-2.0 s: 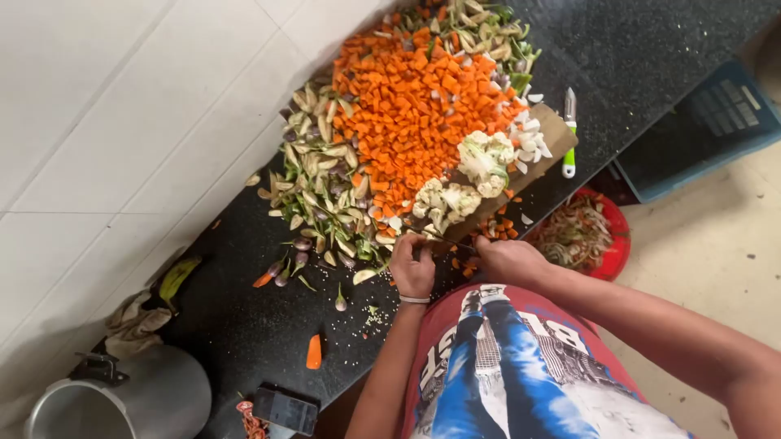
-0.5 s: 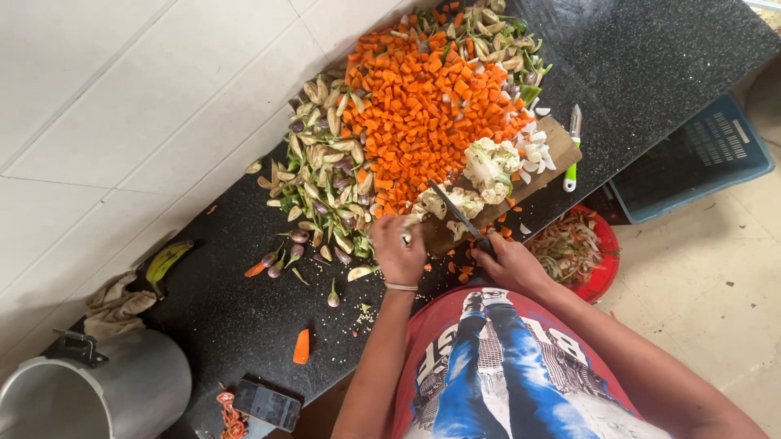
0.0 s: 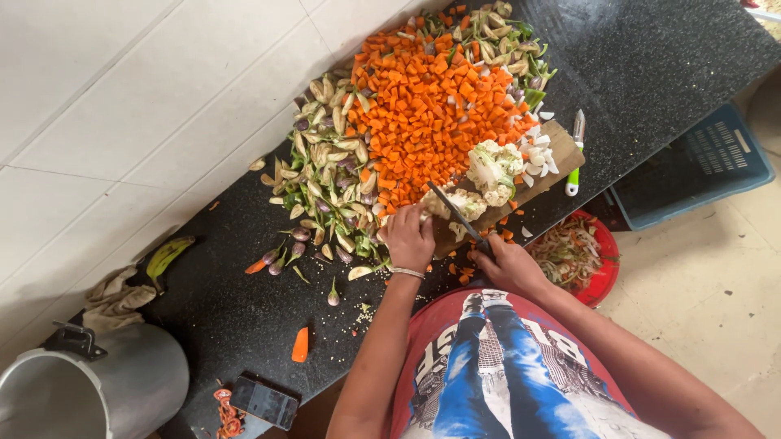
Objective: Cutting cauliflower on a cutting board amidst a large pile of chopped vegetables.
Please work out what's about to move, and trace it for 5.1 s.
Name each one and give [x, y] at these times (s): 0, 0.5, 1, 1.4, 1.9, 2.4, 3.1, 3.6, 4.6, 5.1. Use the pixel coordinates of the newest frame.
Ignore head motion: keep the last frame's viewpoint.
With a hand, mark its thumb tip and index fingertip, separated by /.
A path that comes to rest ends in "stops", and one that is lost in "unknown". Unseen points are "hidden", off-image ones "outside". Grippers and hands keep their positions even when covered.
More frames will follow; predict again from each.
black-handled kitchen knife: [461, 221] [448, 210] [428, 210] [444, 194] [459, 229] [458, 234] [456, 231] [460, 232] [458, 240] [453, 232]
medium cauliflower chunk: [433, 202] [421, 216] [416, 216] [423, 215] [439, 219] [441, 223] [433, 220] [436, 220] [444, 228] [440, 228]
left hand: [432, 222]/[424, 204] [404, 226]/[406, 216] [392, 227]/[377, 214] [421, 222]/[413, 201] [426, 229]/[428, 219] [432, 227]/[429, 220] [424, 233]/[421, 226] [425, 235]/[424, 228] [436, 236]/[435, 227] [437, 238]/[434, 230]
right hand: [474, 257]/[490, 252] [459, 248]/[471, 225] [453, 249]/[460, 232] [456, 235]/[467, 218] [465, 248]/[485, 244] [478, 261]/[492, 241] [479, 255]/[497, 248] [485, 258]/[500, 253] [474, 267]/[491, 257] [473, 262]/[491, 255]

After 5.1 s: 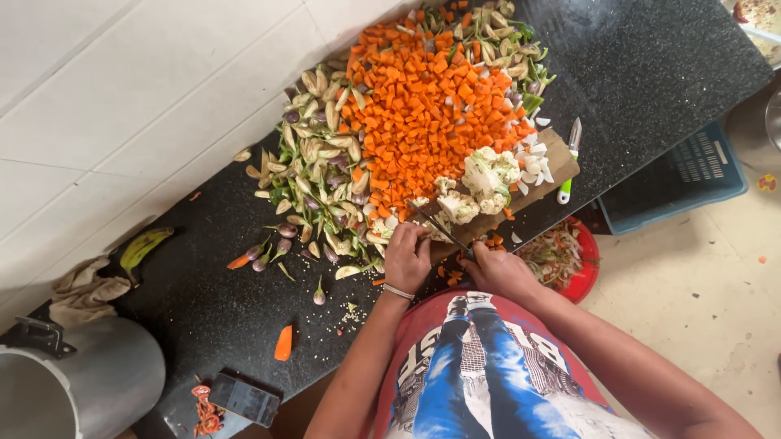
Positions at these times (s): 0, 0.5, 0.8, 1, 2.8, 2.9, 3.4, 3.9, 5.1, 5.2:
black-handled kitchen knife: [444, 232] [455, 237] [449, 229] [437, 235] [470, 204] [471, 201] [483, 205] [470, 220] [445, 216] [442, 216]
medium cauliflower chunk: [458, 207] [458, 207] [458, 207] [458, 207] [458, 207] [458, 207] hidden hidden [434, 214] [432, 216]
right hand: [463, 263]/[480, 256] [470, 265]/[486, 254] [466, 261]/[480, 249] [459, 265]/[470, 261] [480, 247]/[491, 248] [483, 246]/[493, 246] [480, 250]/[489, 250] [469, 264]/[479, 261] [459, 257]/[474, 252] [457, 254]/[473, 249]

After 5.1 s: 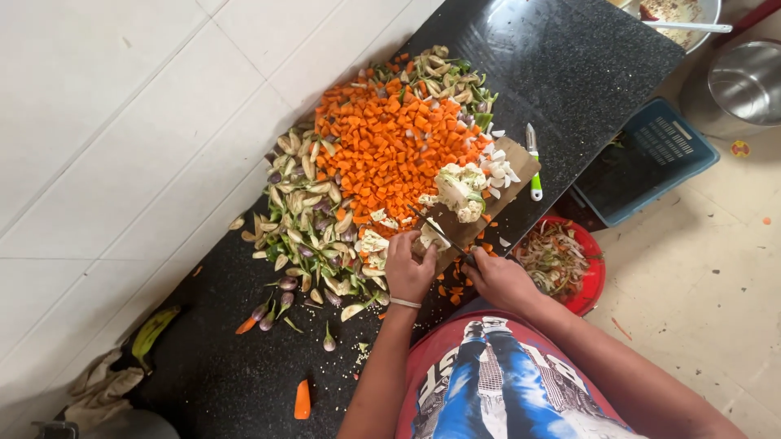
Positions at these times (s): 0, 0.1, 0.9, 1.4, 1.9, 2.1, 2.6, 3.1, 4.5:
black-handled kitchen knife: [443, 235] [441, 236] [450, 230] [461, 247] [459, 255] [459, 251] [452, 241] [440, 255] [445, 257]
medium cauliflower chunk: [432, 235] [431, 237] [436, 231] [442, 233] [437, 230] [429, 220] [422, 246] [424, 247] [429, 245]
left hand: [433, 248]/[417, 234] [434, 247]/[418, 235] [445, 240]/[433, 233] [448, 239]/[436, 236] [442, 235]/[431, 233] [431, 229]/[417, 229] [420, 258]/[411, 239] [423, 258]/[409, 247] [426, 257]/[415, 242]
right hand: [465, 270]/[477, 263] [462, 268]/[476, 261] [466, 265]/[481, 262] [472, 279]/[480, 275] [470, 285]/[478, 280] [477, 283]/[485, 280] [465, 274]/[476, 269] stops

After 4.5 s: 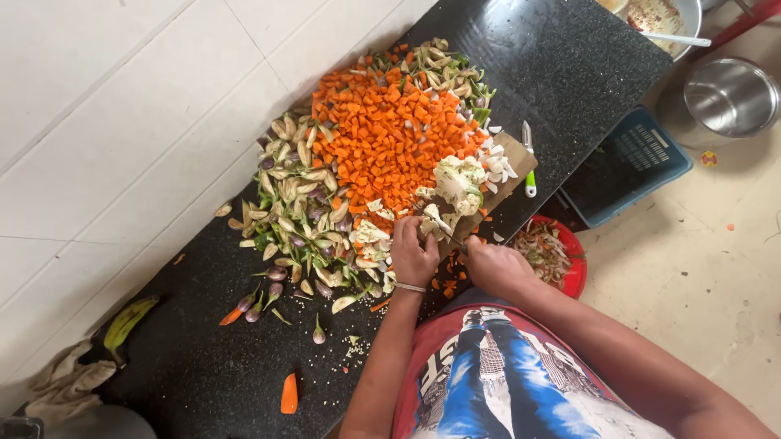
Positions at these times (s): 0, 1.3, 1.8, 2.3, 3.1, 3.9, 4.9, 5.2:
black-handled kitchen knife: [448, 235] [432, 223] [426, 229] [432, 229] [436, 229] [437, 207] [432, 206] [424, 202]
medium cauliflower chunk: [433, 223] [422, 231] [423, 231] [428, 234] [429, 233] [436, 242] [436, 240] [429, 239]
left hand: [429, 235]/[419, 220] [432, 241]/[415, 232] [429, 242]/[421, 237] [430, 244]/[416, 234] [429, 246]/[416, 231] [423, 248]/[418, 243] [429, 247]/[432, 243] [463, 241]/[469, 237]
right hand: [465, 258]/[479, 253] [451, 259]/[465, 253] [448, 259]/[465, 253] [451, 264]/[462, 264] [453, 263]/[462, 271] [443, 255]/[457, 236] [442, 255]/[458, 237] [447, 255]/[455, 242]

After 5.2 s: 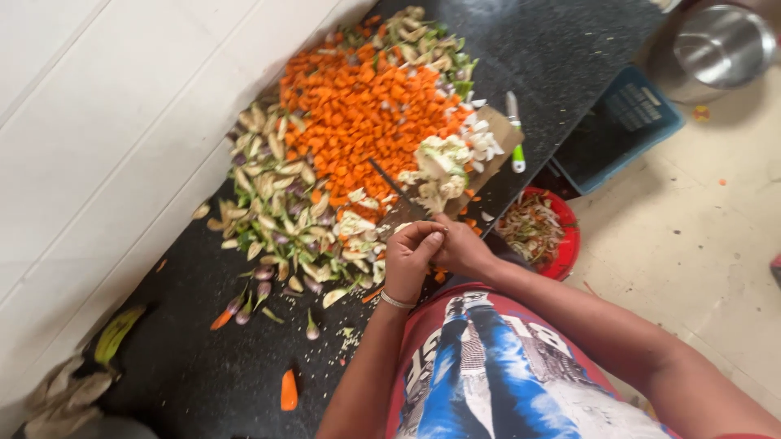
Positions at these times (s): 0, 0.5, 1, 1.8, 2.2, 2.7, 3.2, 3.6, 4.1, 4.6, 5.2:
black-handled kitchen knife: [400, 191] [395, 190] [426, 193] [420, 193] [410, 201] [411, 224] [419, 231] [430, 236] [438, 217] [409, 227] [425, 241]
medium cauliflower chunk: [408, 230] [399, 228] [427, 229] [419, 229] [412, 236] [407, 228] [413, 226] [397, 231] [407, 237] [400, 233] [394, 231]
left hand: [438, 233]/[444, 229] [566, 216]/[565, 213] [608, 274]/[667, 258] [392, 274]/[384, 277] [410, 241]/[398, 227] [415, 237]/[399, 231] [418, 237]/[404, 230] [402, 236]/[387, 228] [403, 246]/[393, 241] [402, 242]/[392, 240] [399, 239]/[389, 237]
right hand: [426, 245]/[434, 231] [444, 233]/[453, 221] [435, 244]/[452, 230] [428, 241]/[440, 224] [426, 248]/[434, 229] [438, 258]/[451, 247] [447, 260]/[463, 250] [456, 265]/[469, 255] [453, 253]/[467, 247] [436, 260]/[450, 249] [451, 268]/[460, 250]

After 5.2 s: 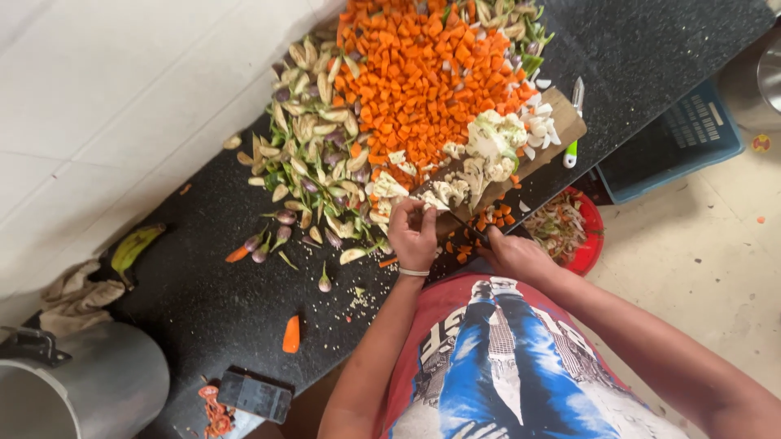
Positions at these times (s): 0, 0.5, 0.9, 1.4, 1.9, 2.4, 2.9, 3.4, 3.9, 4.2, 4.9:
black-handled kitchen knife: [458, 217] [456, 203] [444, 210] [454, 220] [449, 205] [438, 207] [453, 211] [472, 195] [487, 194] [497, 194] [507, 192]
medium cauliflower chunk: [431, 201] [438, 219] [438, 211] [440, 210] [435, 213] [433, 214] [436, 211] [424, 215] hidden hidden hidden
bunch of chopped cauliflower bits: hidden hidden hidden hidden [448, 191] [448, 191] [448, 191] [448, 191] [440, 174] [422, 134] [421, 133]
left hand: [434, 210]/[425, 206] [432, 232]/[428, 214] [442, 222]/[429, 211] [441, 219]/[429, 214] [439, 219]/[430, 213] [440, 220]/[430, 218] [435, 215]/[427, 215] [417, 219]/[413, 204] [453, 187]/[444, 168] [421, 124]/[403, 105] [466, 182]/[464, 175]
right hand: [479, 249]/[492, 233] [474, 242]/[490, 235] [466, 243]/[484, 235] [477, 250]/[492, 238] [468, 240]/[485, 234] [462, 247]/[478, 237] [473, 252]/[484, 230] [478, 241]/[487, 242] [488, 238]/[493, 238] [496, 239]/[500, 239] [504, 236]/[506, 232]

